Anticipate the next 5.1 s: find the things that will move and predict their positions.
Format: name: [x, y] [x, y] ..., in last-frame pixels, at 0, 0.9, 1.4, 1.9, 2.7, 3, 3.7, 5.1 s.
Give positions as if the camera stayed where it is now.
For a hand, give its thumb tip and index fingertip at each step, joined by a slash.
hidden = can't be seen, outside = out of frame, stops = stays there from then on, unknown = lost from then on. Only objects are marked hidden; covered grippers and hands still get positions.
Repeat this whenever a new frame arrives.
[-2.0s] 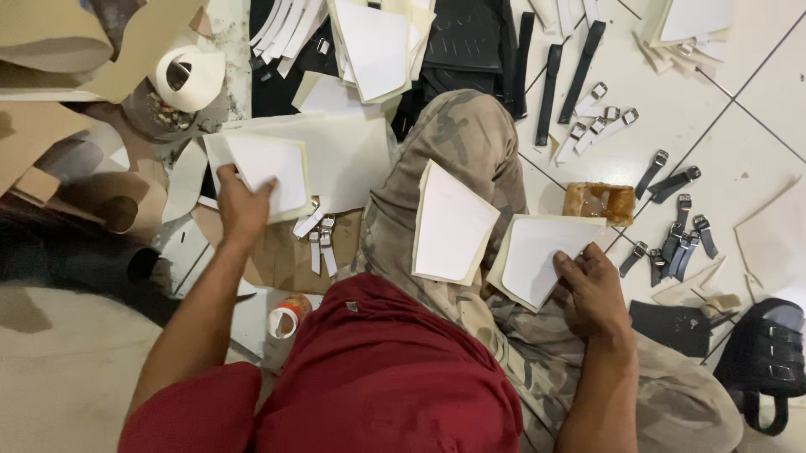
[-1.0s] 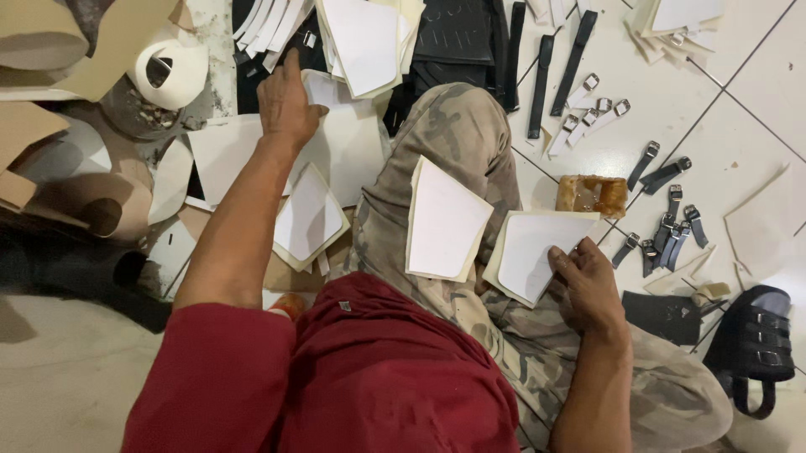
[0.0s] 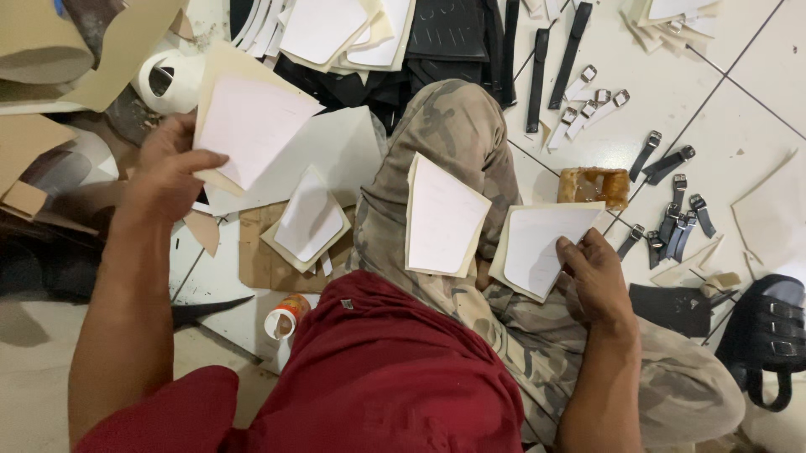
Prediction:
white panel with cream backing: [542, 248] [562, 244] [559, 243] [582, 230] [623, 251] [621, 247] [592, 269] [611, 255]
white panel with cream backing: [307, 220] [306, 241] [276, 202] [322, 181] stops
white panel with cream backing: [249, 120] [333, 200] [304, 155] [345, 134] stops
left hand: [222, 158]/[209, 122] [313, 220]/[292, 199] [281, 177]/[281, 154] [388, 84]/[389, 72] [642, 240]/[639, 244] [629, 226]/[622, 231] [626, 229]/[621, 232] [520, 106]/[517, 104]
right hand: [562, 240]/[558, 232] [576, 230]/[578, 227] [583, 238]/[579, 229] [608, 228]/[609, 212] [645, 246]/[612, 248] [643, 245]/[619, 253] [630, 277]/[671, 223] [629, 236]/[633, 232]

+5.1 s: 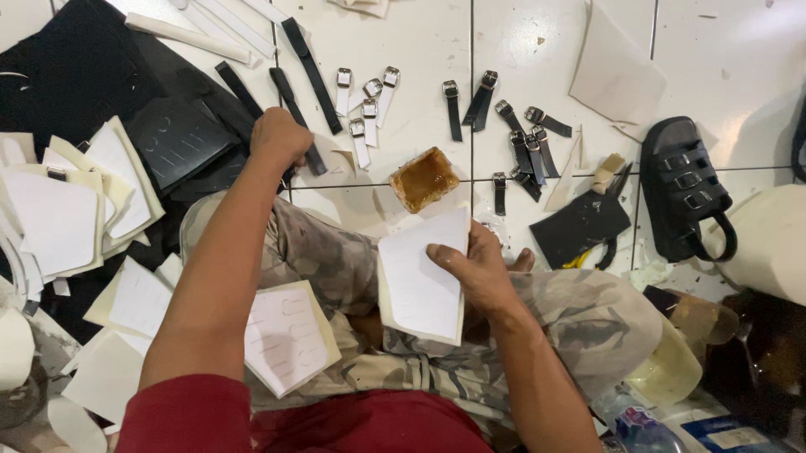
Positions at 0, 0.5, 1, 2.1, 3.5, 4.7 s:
white panel with cream backing: [423, 277] [407, 288] [396, 320] [397, 331] [393, 332] [396, 325]
long black strap: [297, 120] [279, 133] [302, 214] [339, 222] [338, 221] [343, 228]
left hand: [302, 150]/[298, 150] [304, 171]/[291, 155] [334, 254]/[327, 233] [362, 264]/[360, 245] stops
right hand: [426, 250]/[434, 235] [401, 255]/[416, 230] [388, 296]/[404, 262] [386, 304]/[399, 277] [382, 306]/[395, 279] [387, 297]/[397, 270]

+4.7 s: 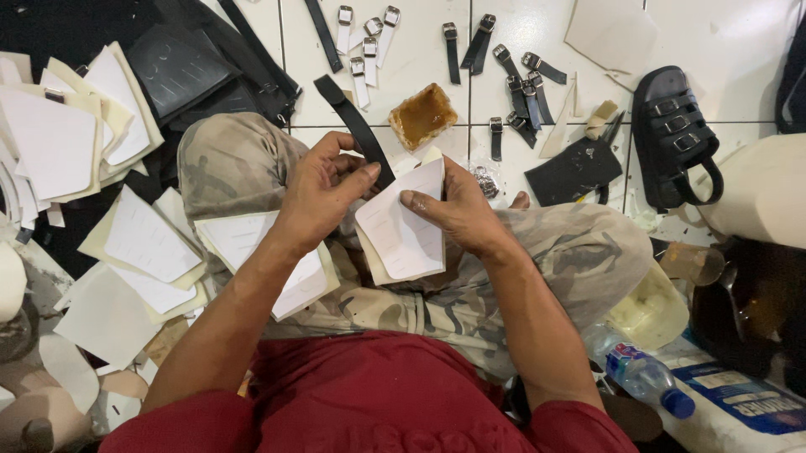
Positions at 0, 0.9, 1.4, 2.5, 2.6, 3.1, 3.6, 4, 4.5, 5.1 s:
white panel with cream backing: [403, 225] [409, 214] [404, 212] [452, 202] [451, 200] [444, 201] [440, 204] [440, 203] [433, 203] [430, 206]
long black strap: [354, 128] [371, 130] [374, 123] [453, 117] [448, 110] [442, 120] [440, 129] [436, 131] [428, 131] [425, 133]
stack of white and cream panels: [73, 128] [73, 128] [73, 128] [73, 128] [58, 127] [60, 122] [77, 117] [71, 118] [30, 98] [47, 112]
left hand: [374, 169]/[370, 148] [401, 197]/[383, 156] [394, 186]/[375, 152] [139, 102]/[64, 88] [128, 126]/[40, 113] outside [135, 148]/[91, 112] [158, 150]/[88, 106] [47, 115]/[12, 93] [96, 155]/[65, 115]
right hand: [395, 193]/[405, 173] [399, 189]/[405, 183] [397, 189]/[397, 183] [467, 176]/[479, 161] [464, 176]/[477, 161] [453, 174]/[461, 160] [449, 172]/[455, 162] [447, 175]/[453, 163] [441, 177]/[445, 161] [437, 178]/[444, 166]

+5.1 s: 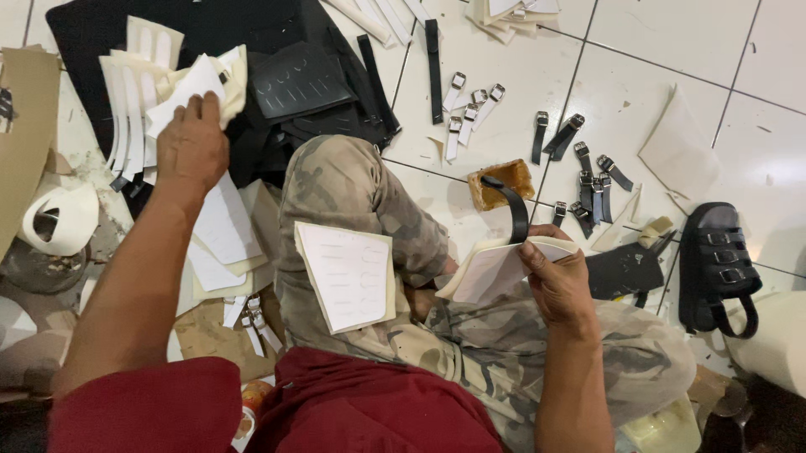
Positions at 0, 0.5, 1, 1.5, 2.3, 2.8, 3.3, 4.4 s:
white panel with cream backing: [499, 267] [502, 267] [491, 268] [510, 246] [527, 235] [611, 84] [589, 90] [589, 90]
long black strap: [514, 201] [512, 203] [507, 207] [550, 184] [579, 183] [659, 34] [636, 49] [636, 49]
stack of white and cream panels: [201, 91] [171, 32] [429, 41] [606, 39] [589, 44] stops
left hand: [217, 135]/[209, 96] [165, 45]/[142, 35] [425, 63]/[425, 26] [606, 67]/[664, 36] [600, 203]/[604, 195] [667, 48]/[686, 29] [555, 36]/[566, 12] [296, 224]/[276, 196]
right hand: [523, 247]/[529, 237] [526, 244]/[531, 236] [530, 241]/[529, 236] [578, 218]/[574, 215] [594, 206]/[604, 194] [609, 205]/[604, 194] [582, 203]/[587, 192] [483, 242]/[478, 229]

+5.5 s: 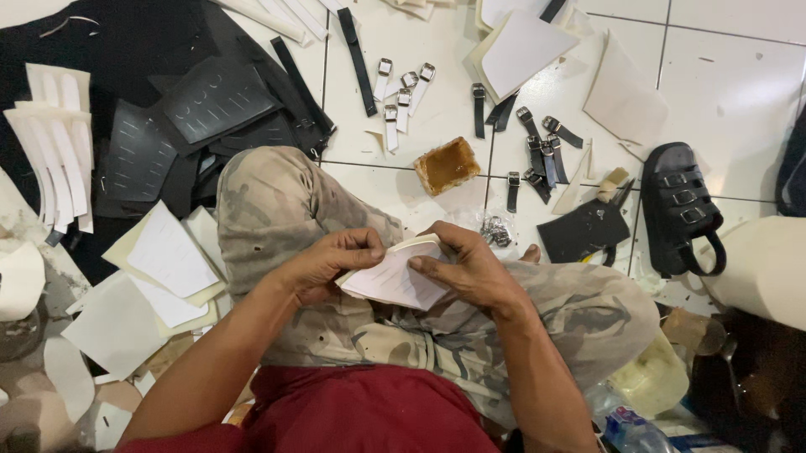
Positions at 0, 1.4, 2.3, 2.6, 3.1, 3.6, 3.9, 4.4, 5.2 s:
white panel with cream backing: [397, 274] [335, 305] stops
white panel with cream backing: [166, 253] [164, 256] [88, 255] [336, 225] [450, 227] [428, 271] [427, 269] [422, 240] [452, 228]
long black strap: [358, 62] [358, 62] [358, 62] [358, 62] [358, 62] [358, 62] [358, 62] [354, 60] [361, 78]
left hand: [382, 253]/[378, 260] [164, 265]/[103, 247] [37, 250]/[22, 244] [311, 232]/[302, 215] [437, 218]/[446, 217] [435, 226]/[435, 222] [433, 235]/[430, 231] [367, 88]/[346, 87] [374, 97]/[361, 88]
right hand: [409, 263]/[413, 250] [406, 249]/[411, 236] [418, 247]/[415, 236] [424, 261]/[428, 251] [464, 224]/[448, 211] [443, 271]/[458, 200] [440, 262]/[438, 230] [433, 228]/[439, 219] [458, 199]/[462, 193]

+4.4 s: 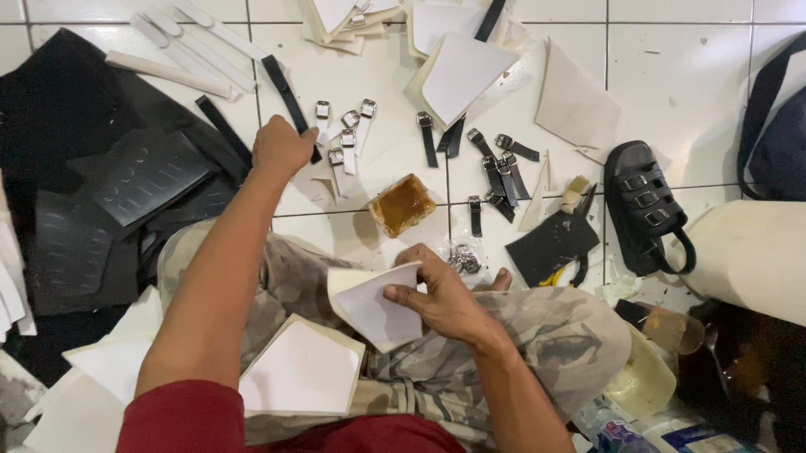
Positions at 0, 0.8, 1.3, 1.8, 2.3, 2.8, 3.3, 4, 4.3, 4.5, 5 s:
white panel with cream backing: [378, 303] [406, 288] [393, 323] [389, 322] [387, 320] [386, 320] [385, 317] [385, 320] [389, 319] [390, 312] [394, 311]
long black strap: [290, 106] [292, 135] [332, 216] [336, 218] [338, 216] [340, 216] [340, 218] [360, 233] [362, 237] [355, 237] [394, 253]
left hand: [309, 131]/[287, 132] [310, 151]/[297, 141] [364, 246]/[350, 228] [365, 249]/[357, 238] [364, 247]/[358, 235] [365, 248]/[359, 238] [366, 250]/[360, 240] [384, 288]/[372, 243] [385, 289]/[376, 249] [395, 295]/[382, 254] [388, 292]/[384, 268]
right hand: [386, 291]/[393, 277] [407, 259]/[412, 249] [389, 295]/[398, 273] [386, 291]/[395, 273] [386, 291]/[394, 272] [385, 292]/[394, 271] [384, 288]/[395, 269] [382, 299]/[389, 281] [390, 290]/[394, 269] [396, 288]/[399, 266] [397, 292]/[403, 275]

